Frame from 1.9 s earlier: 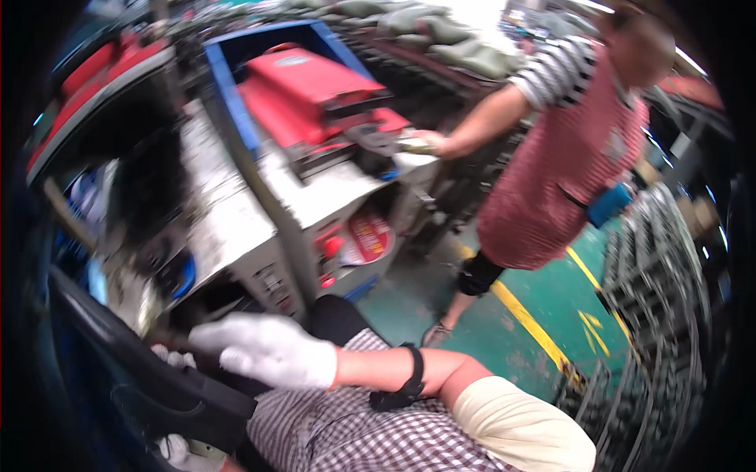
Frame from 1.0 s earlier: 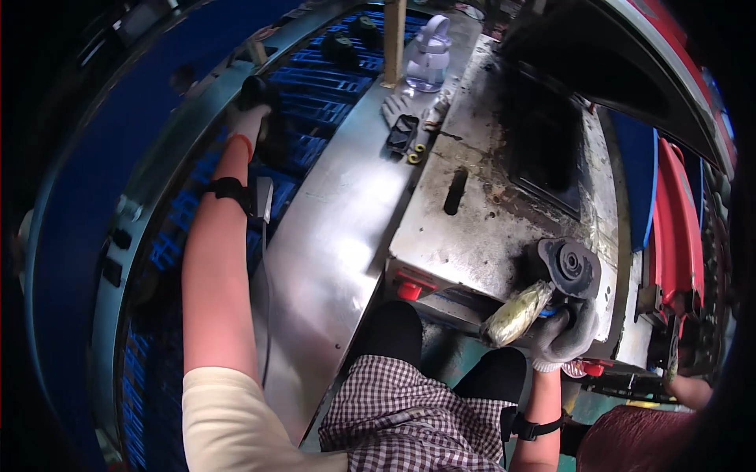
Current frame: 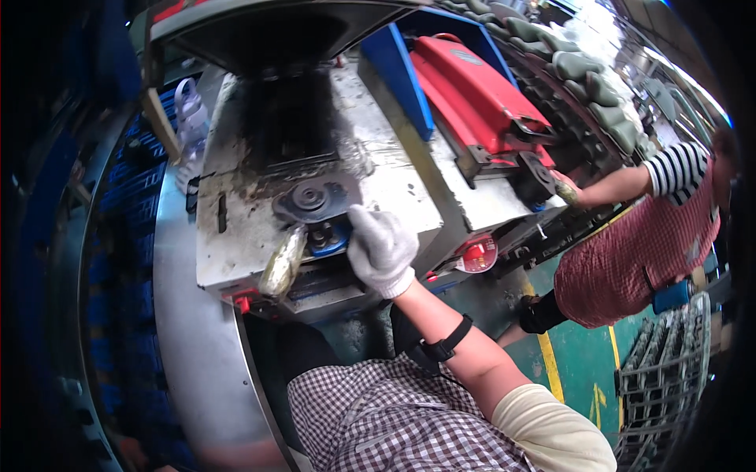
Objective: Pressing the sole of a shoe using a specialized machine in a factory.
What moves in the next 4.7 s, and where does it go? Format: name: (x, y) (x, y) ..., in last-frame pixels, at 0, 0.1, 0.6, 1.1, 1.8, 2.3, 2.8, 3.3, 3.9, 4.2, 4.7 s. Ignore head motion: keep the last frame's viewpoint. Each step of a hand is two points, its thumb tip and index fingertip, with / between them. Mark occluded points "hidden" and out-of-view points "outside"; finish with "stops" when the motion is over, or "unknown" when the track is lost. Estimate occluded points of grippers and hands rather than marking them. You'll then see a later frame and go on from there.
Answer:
black leather shoe on a last: hidden hidden (135, 429) (199, 222) (265, 108) (274, 119) hidden hidden hidden hidden hidden
red press lid with black handle: (272, 24) (272, 24) (272, 24) (272, 24) (278, 7) (289, 38) (289, 110) (301, 104) (305, 104) (315, 94) (316, 97)
cam latch with tape-wrapped lever: (295, 234) (295, 234) (295, 234) (295, 234) (295, 234) (295, 234) (281, 241) (343, 209) stops
cam latch with tape-wrapped lever: (549, 181) (549, 181) (549, 181) (549, 181) (549, 181) (549, 181) (549, 181) (549, 181) (549, 181) (549, 181) (530, 175)
left hand: (109, 460)/(105, 460) (111, 438)/(105, 435) (124, 448)/(119, 416) (128, 234)/(172, 189) unknown
right hand: (358, 232)/(352, 207) (349, 234)/(339, 210) (377, 240)/(370, 212) (240, 198)/(222, 164) (252, 143)/(269, 111) (353, 173)/(345, 171) (278, 288)/(231, 283) (442, 206)/(414, 196) (374, 319)/(357, 272) (360, 340)/(353, 312) (546, 158)/(547, 159)

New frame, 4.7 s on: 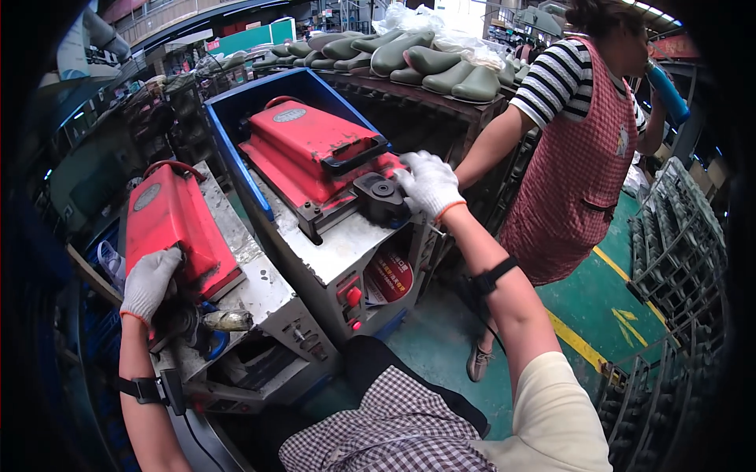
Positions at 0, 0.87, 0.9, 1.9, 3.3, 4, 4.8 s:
black leather shoe on a last: hidden hidden hidden (306, 155) (333, 298) (389, 314) (383, 304)
red press lid with black handle: (175, 234) (171, 249) stops
red press lid with black handle: (310, 144) (304, 143) (302, 144) (326, 66) (307, 75) stops
cam latch with tape-wrapped lever: (393, 191) (387, 191) (386, 191) (389, 210) stops
left hand: (176, 255)/(178, 273) (344, 181)/(347, 149) (342, 180)/(346, 148) (309, 71)/(289, 38) (299, 307)/(307, 284) (334, 322)/(342, 305) (370, 328)/(329, 281)
right hand: (397, 167)/(406, 164) (395, 170)/(400, 180) (395, 170)/(400, 179) (329, 175)/(332, 142) (403, 291)/(371, 283) (425, 321)/(368, 351) (419, 317)/(373, 345)

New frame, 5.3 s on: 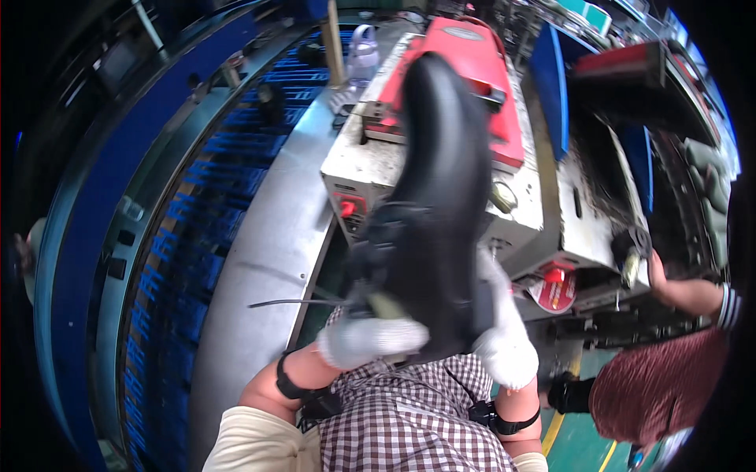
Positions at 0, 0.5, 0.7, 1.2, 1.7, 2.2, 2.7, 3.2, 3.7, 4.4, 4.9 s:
black leather shoe on a last: (431, 218) (226, 174) (234, 159) hidden hidden hidden hidden hidden hidden hidden hidden
red press lid with black handle: (478, 77) (478, 77) (478, 77) (478, 77) (481, 85) (487, 83) (491, 87) (493, 81) (496, 81) (503, 83) (526, 86)
left hand: (414, 340)/(423, 258) (223, 166)/(225, 170) (237, 153)/(232, 153) (282, 107)/(272, 81) (473, 123)/(455, 119) (472, 121)/(456, 115) (475, 123)/(457, 116) (476, 122)/(458, 116) (471, 121)/(455, 115) (473, 125)/(459, 117) (392, 102)/(398, 63)
right hand: (485, 344)/(473, 250) (561, 278)/(560, 260) (574, 286)/(575, 272) (534, 261)/(538, 244) (454, 174)/(466, 170) (448, 172)/(461, 168) (451, 171)/(464, 168) stops

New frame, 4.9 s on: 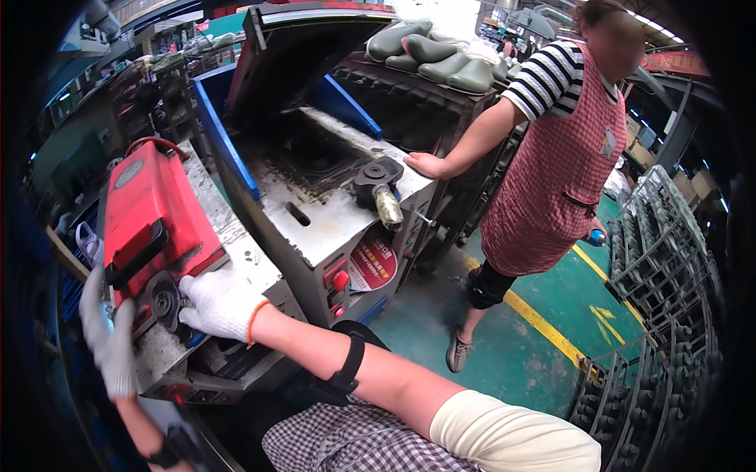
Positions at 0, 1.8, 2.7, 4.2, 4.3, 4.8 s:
black leather shoe on a last: hidden (251, 252) (284, 135) hidden hidden hidden
red press lid with black handle: (301, 59) (301, 59) (298, 38) (294, 118) (291, 116) (291, 124)
left hand: (118, 306)/(97, 271) (192, 324)/(165, 274) outside (319, 174)/(338, 134) (317, 175)/(334, 136) (149, 264)/(140, 251)
right hand: (188, 312)/(197, 295) (329, 282)/(280, 219) (308, 161)/(302, 134) (377, 146)/(368, 127) (350, 151)/(342, 132) (355, 148)/(352, 133)

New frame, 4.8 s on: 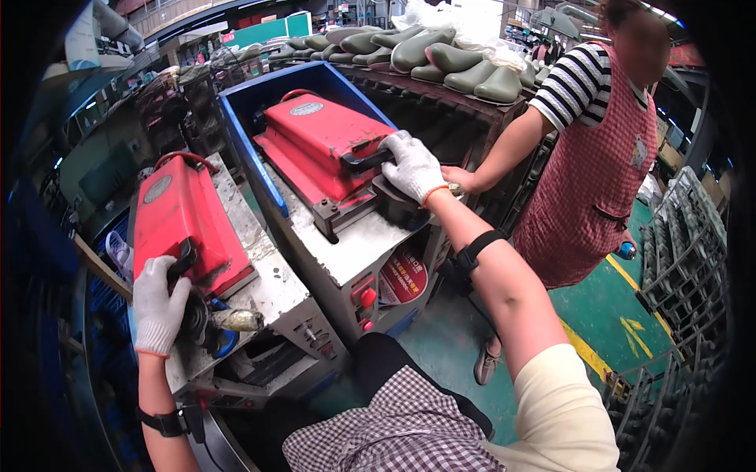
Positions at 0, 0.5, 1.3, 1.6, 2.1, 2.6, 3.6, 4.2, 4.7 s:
left hand: (182, 276)/(173, 262) (203, 264)/(189, 260) (199, 261)/(186, 257) (199, 259)/(186, 256) (196, 260)/(186, 257) (201, 255)/(191, 250) (204, 265)/(195, 271) (204, 267)/(190, 262) (201, 269)/(187, 263)
right hand: (388, 164)/(385, 149) (395, 162)/(390, 149) (397, 160)/(389, 149) (396, 159)/(389, 148) (392, 159)/(386, 147) (401, 152)/(395, 139) (383, 158)/(386, 147) (378, 166)/(379, 153) (377, 166)/(376, 153)

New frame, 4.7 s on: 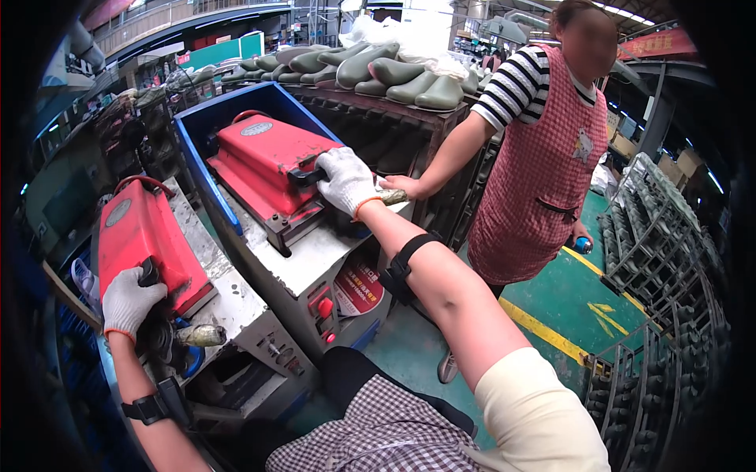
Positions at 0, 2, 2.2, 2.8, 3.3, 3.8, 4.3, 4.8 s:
left hand: (161, 292)/(147, 288) (161, 286)/(147, 286) (161, 273)/(147, 286) (159, 274)/(148, 286) (158, 275)/(146, 286) (161, 273)/(148, 284) (162, 272)/(149, 284) (158, 277)/(148, 285)

